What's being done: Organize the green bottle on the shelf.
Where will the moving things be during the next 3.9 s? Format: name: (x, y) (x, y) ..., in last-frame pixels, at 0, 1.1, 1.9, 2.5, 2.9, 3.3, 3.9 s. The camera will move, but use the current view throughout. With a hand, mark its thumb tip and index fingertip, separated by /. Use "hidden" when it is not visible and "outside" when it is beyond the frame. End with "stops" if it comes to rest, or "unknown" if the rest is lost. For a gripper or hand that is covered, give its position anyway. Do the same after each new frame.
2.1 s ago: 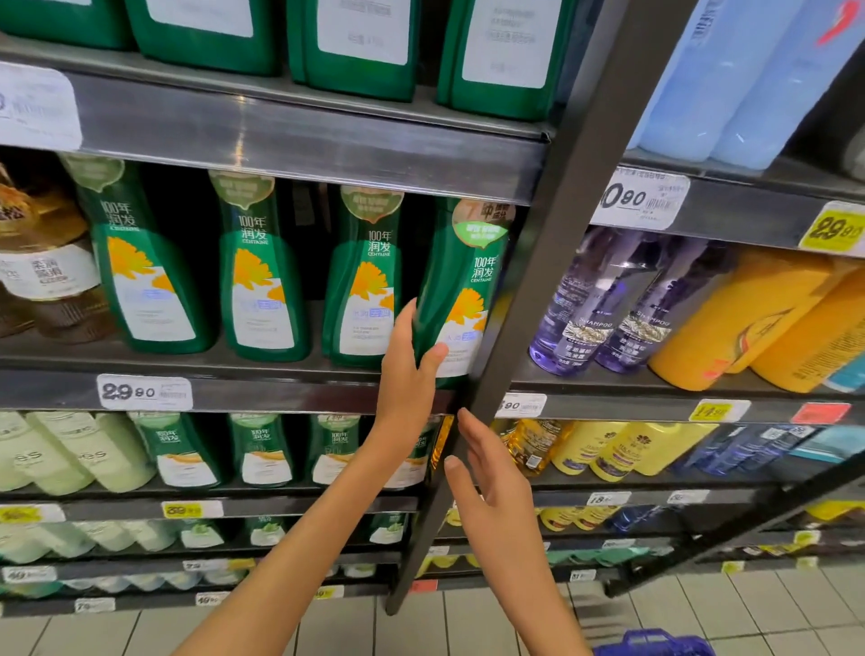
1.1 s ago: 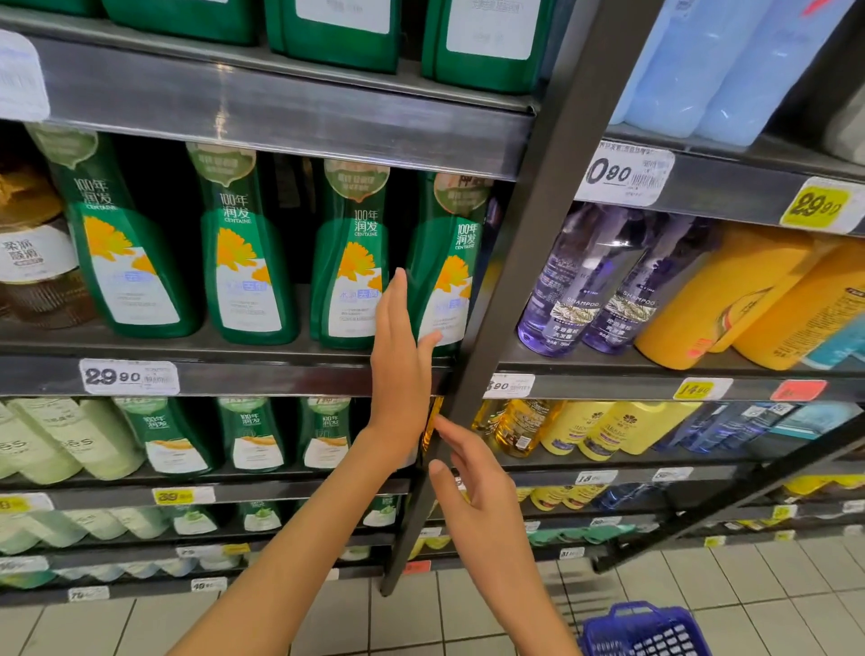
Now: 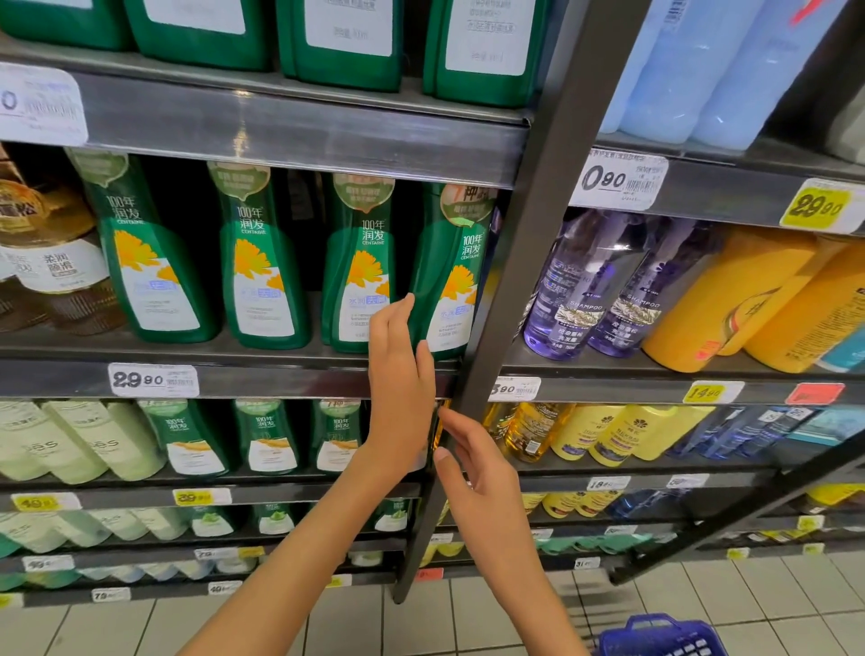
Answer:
green shampoo bottle with yellow flower label: (361, 264) (361, 264) (366, 266) (333, 301) (344, 455) (355, 478) (353, 511)
left hand: (419, 338)/(409, 291) (365, 315)/(312, 272) (367, 323)/(334, 292) (353, 374)/(324, 345) (335, 534)/(334, 493) (325, 544)/(312, 495) (354, 638)/(355, 562)
right hand: (431, 446)/(434, 401) (410, 415)/(405, 374) (408, 430)/(404, 390) (397, 424)/(394, 387) (395, 421)/(351, 413) (361, 450)/(343, 432) (363, 444)/(338, 429)

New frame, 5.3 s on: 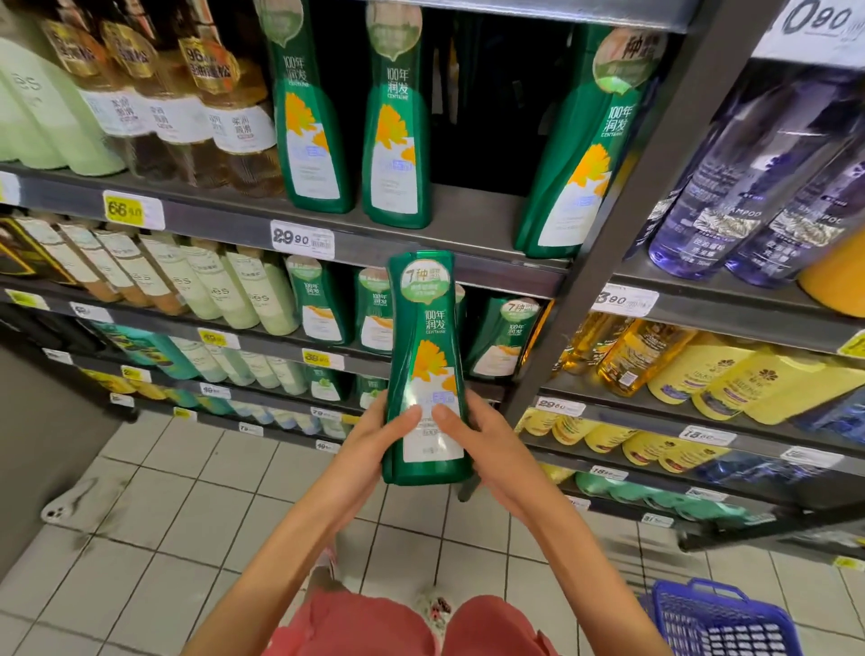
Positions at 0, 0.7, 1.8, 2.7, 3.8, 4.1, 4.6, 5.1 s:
green shampoo bottle with yellow flower label: (427, 368) (418, 389) (469, 186) (482, 148) (485, 141) stops
left hand: (421, 411)/(428, 382) (423, 436)/(421, 396) (447, 263)/(445, 216) (454, 225)/(430, 166) (462, 219)/(438, 173) (437, 222)/(437, 185) (331, 195)/(340, 171) (287, 202)/(297, 178)
right hand: (428, 410)/(425, 392) (429, 430)/(419, 402) (473, 240)/(477, 231) (488, 198)/(508, 175) (490, 225)/(511, 198) (486, 235)/(504, 209) (402, 130)/(438, 89) (384, 130)/(440, 114)

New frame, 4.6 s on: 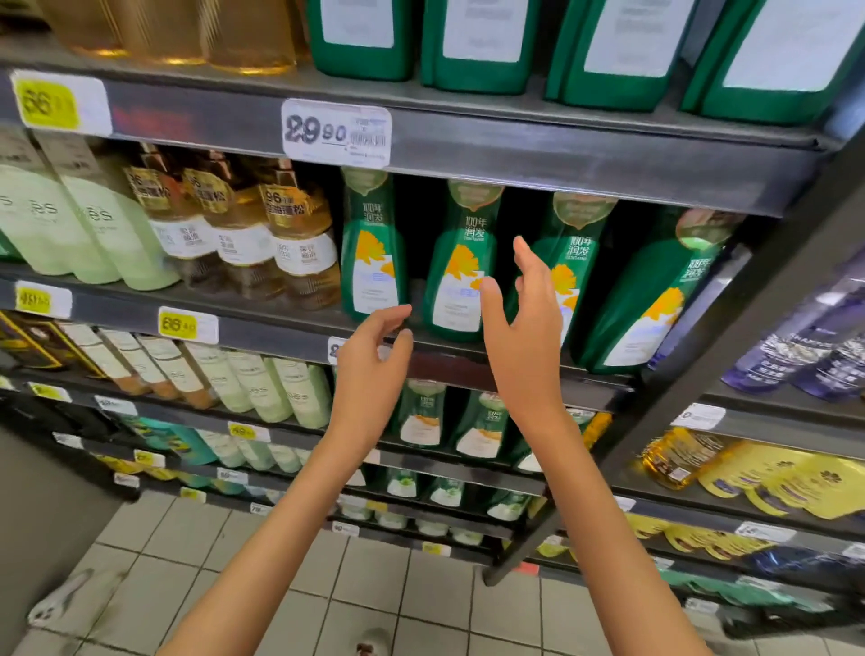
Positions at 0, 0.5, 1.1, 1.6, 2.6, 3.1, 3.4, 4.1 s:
green shampoo bottle with yellow flower label: (462, 261) (462, 263) (412, 377) (400, 381) (383, 416) (370, 437) (401, 439) (391, 415)
left hand: (405, 328)/(411, 303) (360, 335)/(368, 309) (388, 431)/(403, 404) (367, 419)/(405, 407) (357, 457)/(387, 461) (356, 476)/(386, 453) (399, 483)/(412, 450) (385, 466)/(405, 429)
right hand: (485, 278)/(516, 236) (453, 262)/(503, 242) (411, 364)/(435, 364) (444, 345)/(394, 339) (419, 380)/(377, 365) (385, 400)/(386, 392) (399, 428)/(414, 391) (383, 412)/(412, 395)

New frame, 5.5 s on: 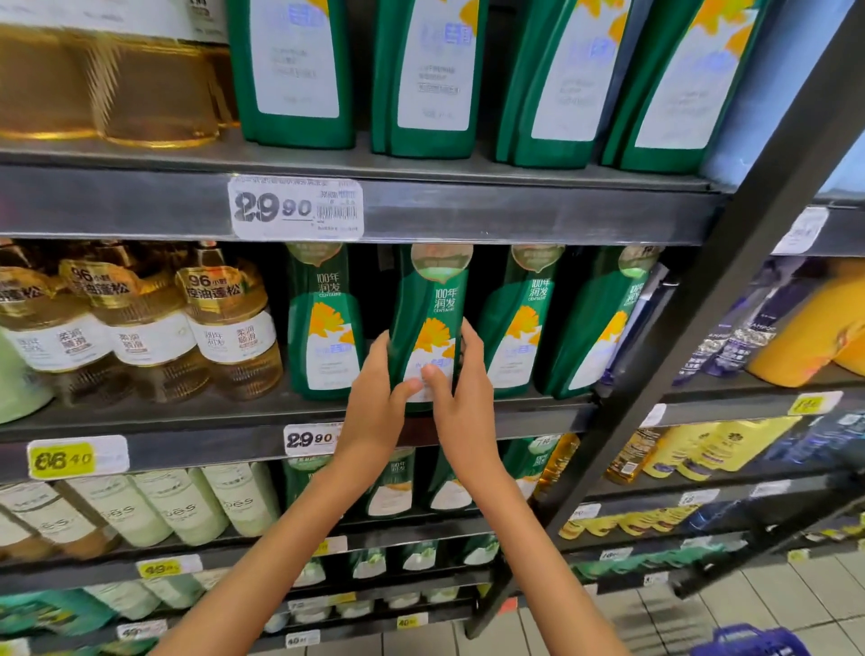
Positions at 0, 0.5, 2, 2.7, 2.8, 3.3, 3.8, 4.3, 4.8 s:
green shampoo bottle with yellow flower label: (430, 326) (433, 322) (413, 317) stops
green shampoo bottle with yellow flower label: (324, 322) (324, 322) (324, 322) (324, 317) (326, 317) (322, 349) (345, 475) (341, 547) (365, 516)
left hand: (413, 375)/(400, 326) (424, 388)/(411, 357) (323, 409)/(327, 374) (241, 425)/(245, 390) (236, 425)/(239, 391) (268, 453)/(265, 418) (339, 553)/(335, 530) (311, 646)/(348, 596) (358, 620)/(330, 551)
right hand: (427, 362)/(459, 317) (438, 397)/(461, 349) (365, 375)/(389, 326) (318, 323)/(363, 298) (319, 336)/(363, 306) (328, 375)/(339, 351) (350, 510)/(352, 494) (351, 503)/(302, 504) (309, 534)/(355, 486)

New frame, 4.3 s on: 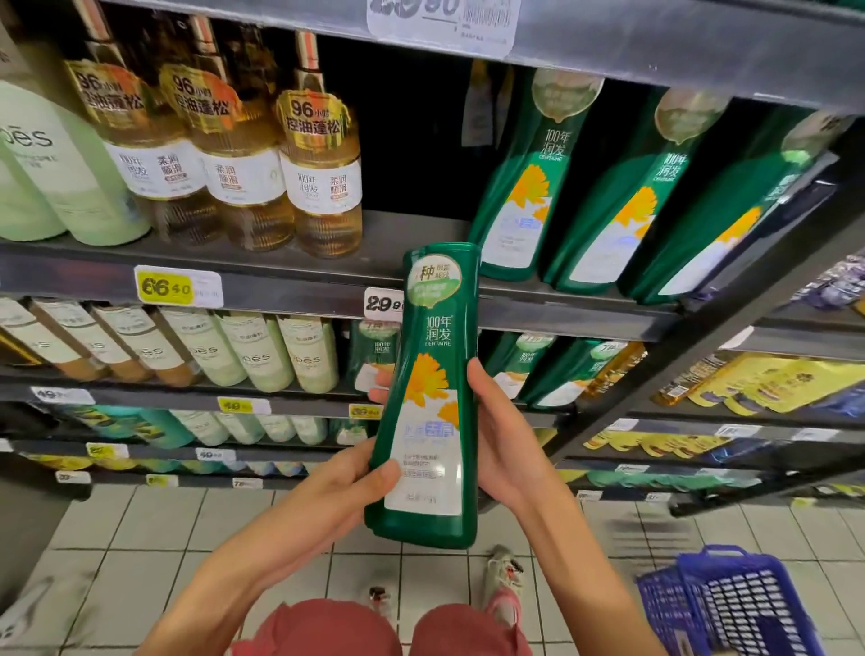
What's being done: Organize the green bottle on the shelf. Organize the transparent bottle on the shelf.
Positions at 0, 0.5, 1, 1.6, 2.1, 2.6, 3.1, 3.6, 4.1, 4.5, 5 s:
green shampoo bottle with yellow flower label: (430, 395) (448, 376) (438, 383) (410, 373) (410, 375) (433, 390) (424, 223) (422, 181) (432, 184) (430, 178) (429, 171)
left hand: (400, 468)/(427, 439) (436, 458)/(413, 400) (413, 425)/(435, 415) (404, 414)/(418, 383) (394, 443)/(389, 394) (431, 373)/(474, 381) (426, 294)/(419, 259) (416, 238)/(408, 186) (427, 261)/(407, 199) (419, 249)/(403, 203) (417, 241)/(399, 193)
right hand: (448, 354)/(393, 354) (398, 381)/(435, 350) (458, 341)/(411, 338) (413, 374)/(396, 365) (404, 428)/(402, 368) (421, 343)/(392, 366) (437, 288)/(438, 256) (435, 233)/(452, 193) (439, 254)/(463, 210) (450, 279)/(457, 244) (447, 280)/(445, 246)

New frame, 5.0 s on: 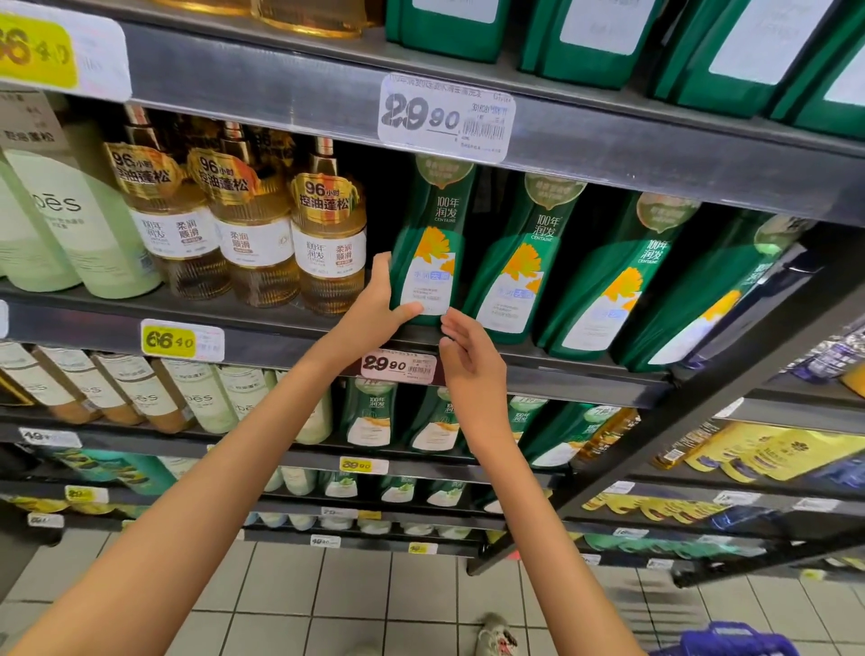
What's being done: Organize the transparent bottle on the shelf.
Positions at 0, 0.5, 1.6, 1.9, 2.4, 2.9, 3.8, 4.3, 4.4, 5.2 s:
transparent amber pump bottle: (328, 239) (328, 239) (346, 345) (338, 408) (340, 413) (326, 434) (323, 450) (308, 435) (308, 431) (298, 435)
left hand: (416, 303)/(401, 258) (320, 313)/(320, 280) (307, 432)/(302, 372) (344, 479)/(333, 422) (360, 495)/(346, 424) (313, 492)/(347, 440) (335, 474)/(330, 422) (317, 470)/(314, 421) (319, 483)/(309, 420) (298, 427)/(319, 418)
right hand: (443, 344)/(443, 311) (353, 304)/(364, 254) (312, 356)/(342, 326) (340, 386)/(339, 370) (319, 414)/(359, 367) (330, 405)/(315, 392) (329, 402)/(316, 393) (303, 471)/(312, 403) (296, 483)/(312, 401) (303, 425)/(290, 425)

